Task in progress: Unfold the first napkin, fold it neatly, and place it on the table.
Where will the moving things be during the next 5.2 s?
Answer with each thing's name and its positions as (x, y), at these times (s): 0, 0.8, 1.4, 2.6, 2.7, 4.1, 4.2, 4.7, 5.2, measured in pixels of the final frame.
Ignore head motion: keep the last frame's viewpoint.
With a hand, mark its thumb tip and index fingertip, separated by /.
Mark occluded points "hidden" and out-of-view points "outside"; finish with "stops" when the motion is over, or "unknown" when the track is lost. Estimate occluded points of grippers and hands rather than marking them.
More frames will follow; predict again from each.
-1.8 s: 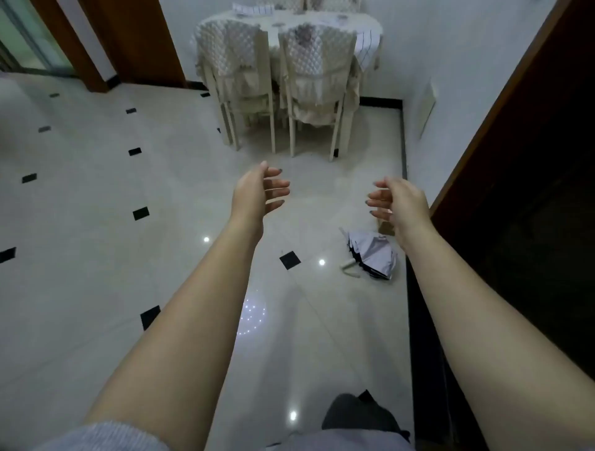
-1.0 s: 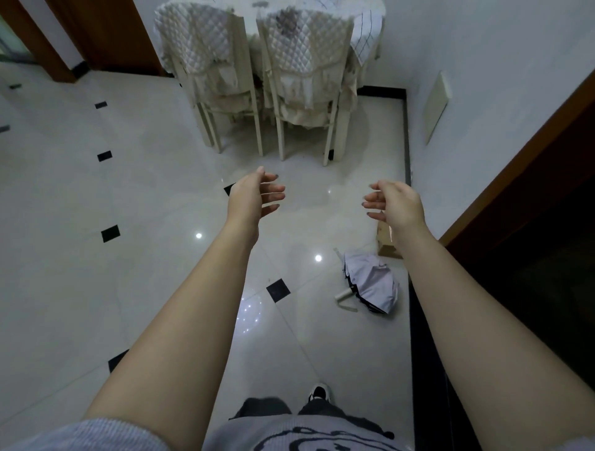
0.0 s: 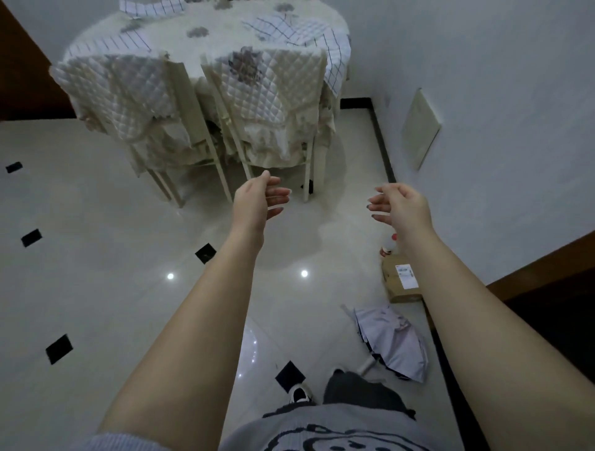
left hand: (266, 175)/(281, 183) (338, 72)/(347, 79) (358, 39)/(365, 45) outside outside outside outside (284, 10)/(283, 10) (282, 33)/(271, 34)
right hand: (384, 188)/(376, 192) (407, 93)/(401, 96) (409, 53)/(404, 54) outside outside outside outside outside (265, 26)/(255, 29)

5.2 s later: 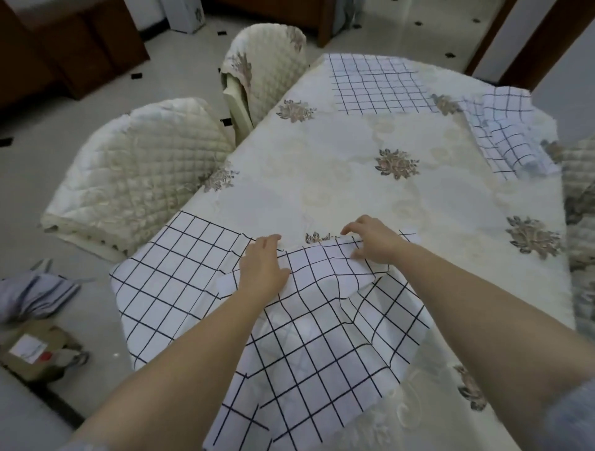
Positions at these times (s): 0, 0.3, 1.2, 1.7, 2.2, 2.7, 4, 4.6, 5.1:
white napkin with black grid: (325, 327) (325, 327) (349, 251) (444, 159) (454, 209) (405, 266) (378, 281) stops
left hand: (288, 267)/(278, 235) (285, 266)/(274, 247) (325, 173)/(310, 177) (415, 58)/(407, 53) (389, 174)/(387, 179) (332, 280)/(332, 284) (321, 319)/(312, 288) (380, 256)/(380, 232) (366, 252)/(362, 225)
right hand: (350, 254)/(343, 232) (351, 253)/(342, 231) (419, 182)/(431, 181) (577, 72)/(592, 63) (565, 224)/(562, 222) (457, 324)/(456, 323) (426, 361)/(445, 340) (388, 259)/(399, 240) (411, 264)/(424, 245)

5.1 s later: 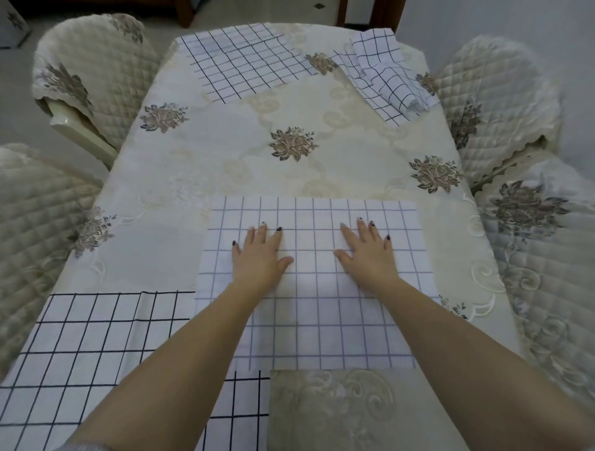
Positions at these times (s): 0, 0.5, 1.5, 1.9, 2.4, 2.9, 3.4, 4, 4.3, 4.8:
white napkin with black grid: (314, 276) (314, 276) (318, 273) (325, 279) (322, 283) (341, 305) (349, 285) (389, 289) (402, 295) (404, 304)
left hand: (290, 253)/(277, 225) (223, 252)/(217, 239) (208, 266)/(203, 265) (226, 234)/(222, 234) (319, 226)/(319, 225) (321, 221)/(341, 237) (285, 243)/(296, 252) (315, 259)/(322, 269) (337, 272)/(345, 281) (353, 293)/(355, 298)
right hand: (338, 248)/(344, 222) (393, 245)/(396, 236) (425, 261)/(428, 263) (409, 234)/(412, 236) (342, 227)/(346, 228) (331, 218)/(342, 240) (356, 231)/(370, 232) (433, 262)/(451, 263) (457, 279)/(474, 281) (465, 300)/(472, 306)

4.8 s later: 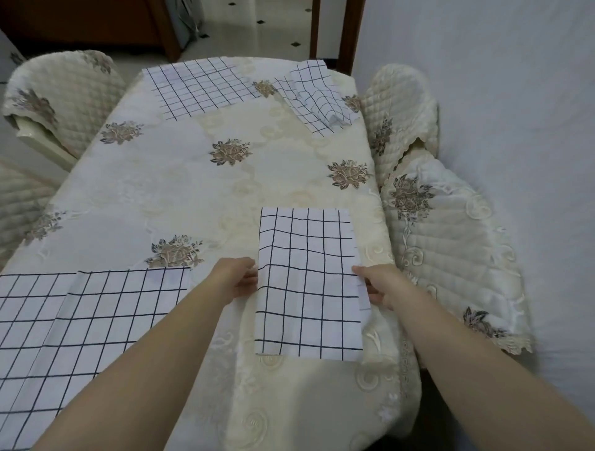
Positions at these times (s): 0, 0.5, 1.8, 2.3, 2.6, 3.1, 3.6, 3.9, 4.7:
white napkin with black grid: (308, 279) (315, 275) (344, 216) (334, 255) (335, 257) (336, 258) (333, 259) (333, 260) (335, 268)
left hand: (255, 265)/(254, 268) (271, 259)/(268, 258) (293, 194)/(293, 189) (286, 257)/(288, 260) (285, 279)/(285, 283) (294, 281)/(293, 290) (288, 288)/(286, 294) (286, 304)/(285, 304) (285, 318)/(279, 326)
right hand: (351, 270)/(356, 275) (360, 271)/(365, 271) (389, 202)/(391, 206) (374, 265)/(382, 273) (372, 297)/(384, 302) (370, 314)/(374, 308) (376, 310)/(394, 303) (376, 317)/(393, 310) (385, 324)/(392, 324)

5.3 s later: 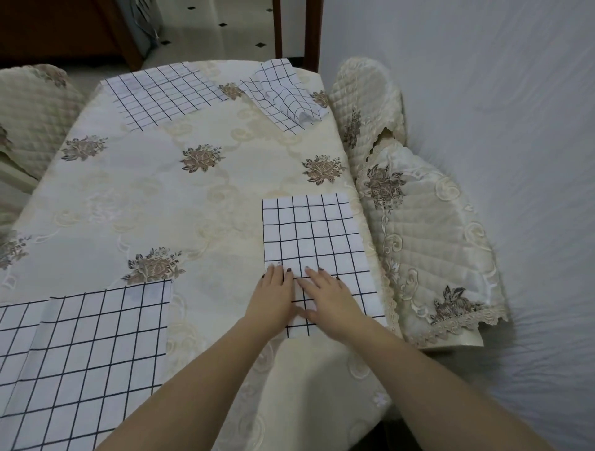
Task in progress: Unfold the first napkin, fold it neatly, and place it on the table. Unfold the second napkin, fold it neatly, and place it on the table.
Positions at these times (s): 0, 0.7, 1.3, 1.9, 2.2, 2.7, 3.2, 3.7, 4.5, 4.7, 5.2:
left hand: (302, 304)/(288, 265) (292, 250)/(281, 220) (290, 252)/(274, 206) (289, 248)/(269, 208) (239, 221)/(247, 223) (105, 318)/(124, 306) outside outside outside outside outside
right hand: (296, 306)/(299, 273) (317, 258)/(323, 231) (302, 247)/(301, 205) (335, 246)/(340, 205) (345, 208)/(339, 206) (231, 243)/(220, 257) (23, 417)/(17, 441) outside outside outside (3, 307)/(1, 314)

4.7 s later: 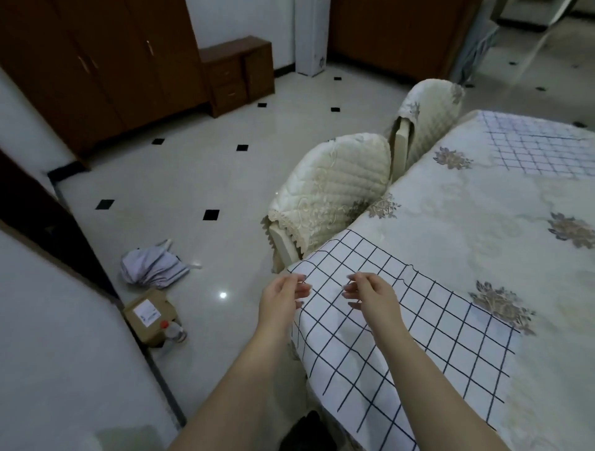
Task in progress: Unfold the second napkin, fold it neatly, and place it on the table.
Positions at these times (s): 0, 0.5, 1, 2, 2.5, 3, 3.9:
white napkin with black grid: (381, 330) (381, 330) (381, 330) (395, 316) (452, 246) (544, 155) (475, 215)
left hand: (295, 277)/(306, 279) (359, 234)/(368, 239) (385, 254)/(391, 234) (399, 232)/(394, 229) (461, 165)/(455, 160) (551, 65)/(545, 67) (427, 212)/(425, 218)
right hand: (359, 275)/(347, 278) (428, 263)/(417, 264) (432, 286)/(454, 272) (467, 272)/(473, 274) (551, 205)/(571, 208) outside (525, 285)/(515, 284)

